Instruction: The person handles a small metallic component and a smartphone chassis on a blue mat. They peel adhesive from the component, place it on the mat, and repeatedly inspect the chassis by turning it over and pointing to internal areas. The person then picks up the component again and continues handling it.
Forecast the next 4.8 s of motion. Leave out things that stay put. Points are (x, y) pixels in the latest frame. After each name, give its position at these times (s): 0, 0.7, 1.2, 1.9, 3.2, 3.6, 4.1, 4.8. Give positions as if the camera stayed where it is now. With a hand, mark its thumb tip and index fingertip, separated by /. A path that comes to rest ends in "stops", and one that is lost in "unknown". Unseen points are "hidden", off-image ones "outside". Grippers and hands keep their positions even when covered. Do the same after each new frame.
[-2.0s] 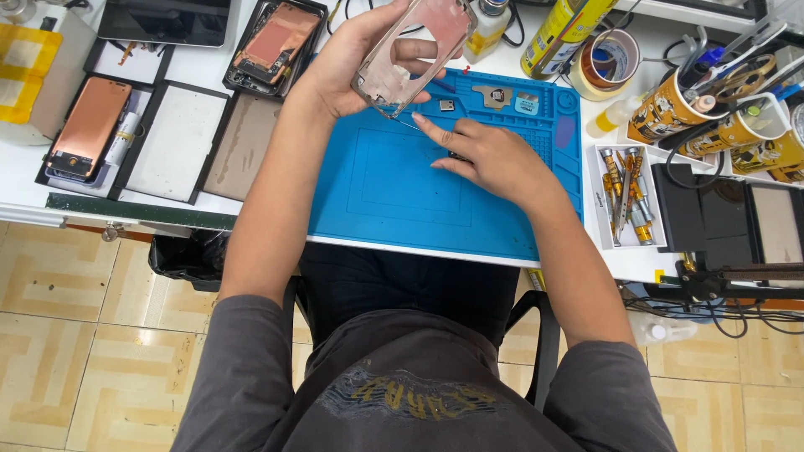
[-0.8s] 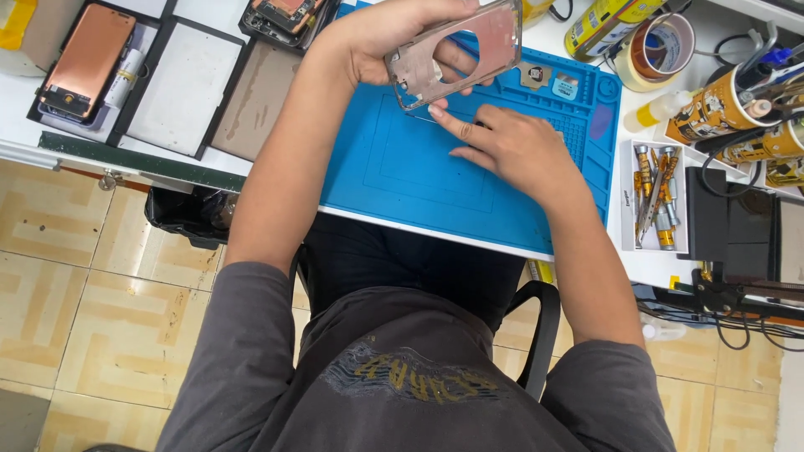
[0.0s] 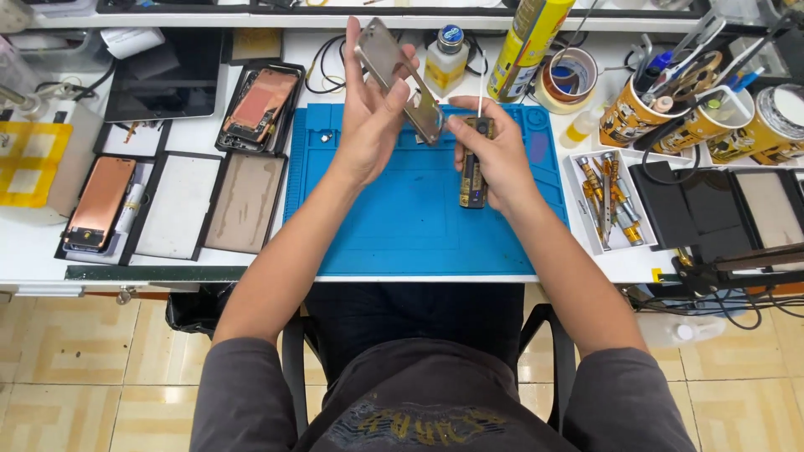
metal smartphone chassis: (400, 80) (433, 124) (430, 161) (419, 137) (418, 142) (416, 141) (416, 140) (406, 134)
black and gold rotary tool with thin rod: (475, 163) (499, 157) (494, 160) (452, 155) (451, 156) (449, 156) (448, 156) (438, 163)
left hand: (401, 89)/(353, 24) (453, 139)/(427, 70) (420, 88)/(475, 85) (385, 74)/(441, 76) (389, 78)/(445, 85) (387, 76)/(443, 82) (387, 77)/(442, 80) (376, 73)/(431, 73)
right hand: (450, 119)/(449, 101) (474, 117)/(480, 107) (454, 126)/(459, 116) (429, 166)/(423, 109) (430, 161)/(418, 115) (428, 164)/(415, 118) (429, 164)/(416, 116) (424, 172)/(406, 129)

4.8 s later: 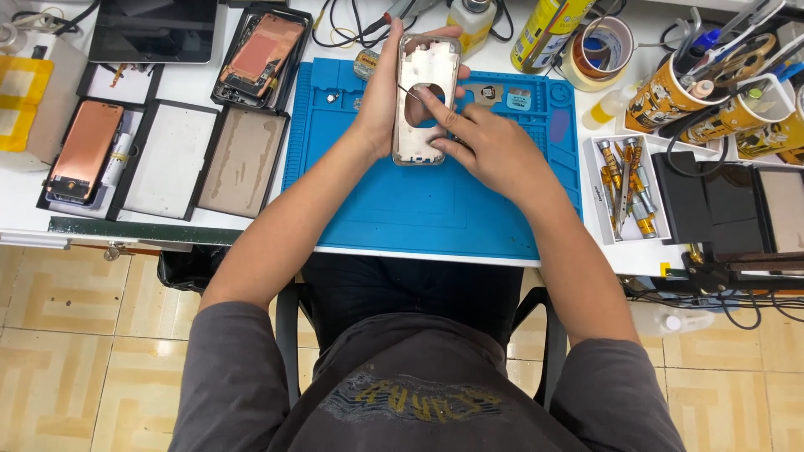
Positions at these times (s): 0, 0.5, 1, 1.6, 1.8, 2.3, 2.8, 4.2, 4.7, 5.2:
metal smartphone chassis: (426, 100) (411, 85) (392, 73) (391, 74) (392, 74) (414, 158) (415, 171) stops
black and gold rotary tool with thin rod: (455, 136) (444, 150) hidden hidden hidden (519, 127) (487, 145) (447, 139) (395, 110) (395, 129)
small flat metal blade: hidden hidden (517, 147) (517, 147) (517, 147) hidden hidden (511, 152) (502, 123) (469, 39)
left hand: (397, 26)/(458, 31) (381, 22)/(439, 26) (355, 17)/(415, 12) (354, 17)/(418, 14) (358, 18)/(419, 14) (458, 103)/(462, 128) (465, 84)/(474, 82) (435, 47)/(443, 41) (419, 29)/(428, 23) (438, 34)/(459, 24)
right hand: (438, 145)/(424, 95) (429, 160)/(409, 115) (425, 172)/(397, 133) (423, 172)/(396, 136) (427, 173)/(399, 135) (532, 59)/(498, 58) (485, 84)/(467, 95) (508, 159)/(519, 146) (499, 130)/(500, 127) (464, 46)/(471, 32)

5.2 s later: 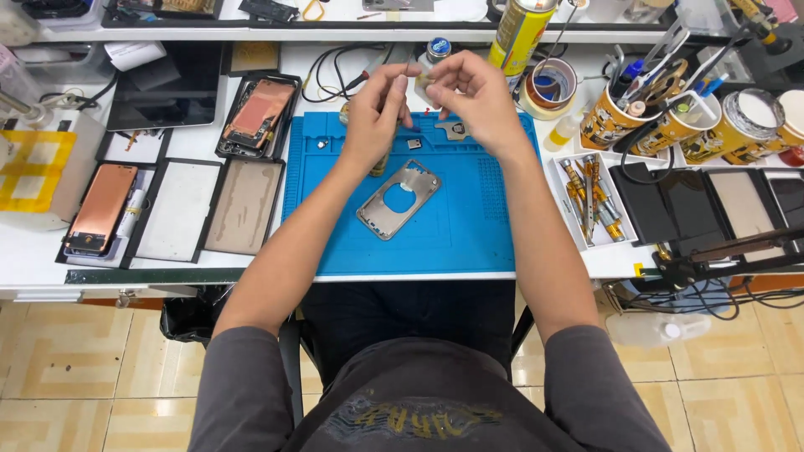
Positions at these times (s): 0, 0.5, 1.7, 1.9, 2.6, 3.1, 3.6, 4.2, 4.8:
black and gold rotary tool with thin rod: (376, 161) hidden hidden hidden hidden (369, 176) stops
small flat metal blade: (426, 83) (426, 98) (418, 86) (418, 89) (419, 87) (420, 87) (455, 75) (461, 52) (420, 88)
left hand: (403, 82)/(420, 73) (422, 113)/(425, 133) (419, 103)/(426, 106) (419, 104)/(428, 85) (413, 100)/(421, 104) (418, 104)/(419, 103) (412, 97)/(420, 89) (410, 95)/(418, 75) (420, 102)/(430, 89)
right hand: (426, 89)/(431, 78) (425, 98)/(421, 86) (423, 85)/(418, 82) (423, 87)/(420, 84) (423, 85)/(418, 83) (425, 84)/(420, 82) (453, 76)/(460, 62) (456, 63)/(441, 55) (422, 90)/(416, 67)

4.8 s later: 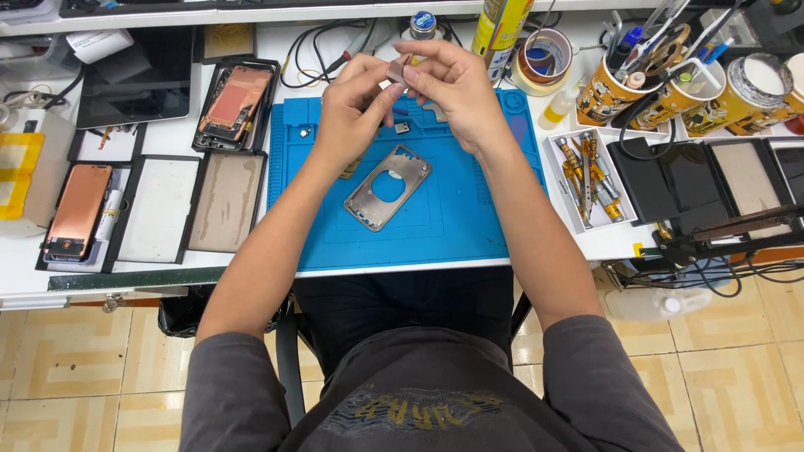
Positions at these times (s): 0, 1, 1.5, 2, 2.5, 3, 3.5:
left hand: (401, 86)/(411, 71) (392, 82)/(401, 80) (394, 85)/(406, 78) (392, 83)/(400, 87) (392, 82)/(397, 85) (393, 83)/(404, 75) (392, 84)/(397, 84)

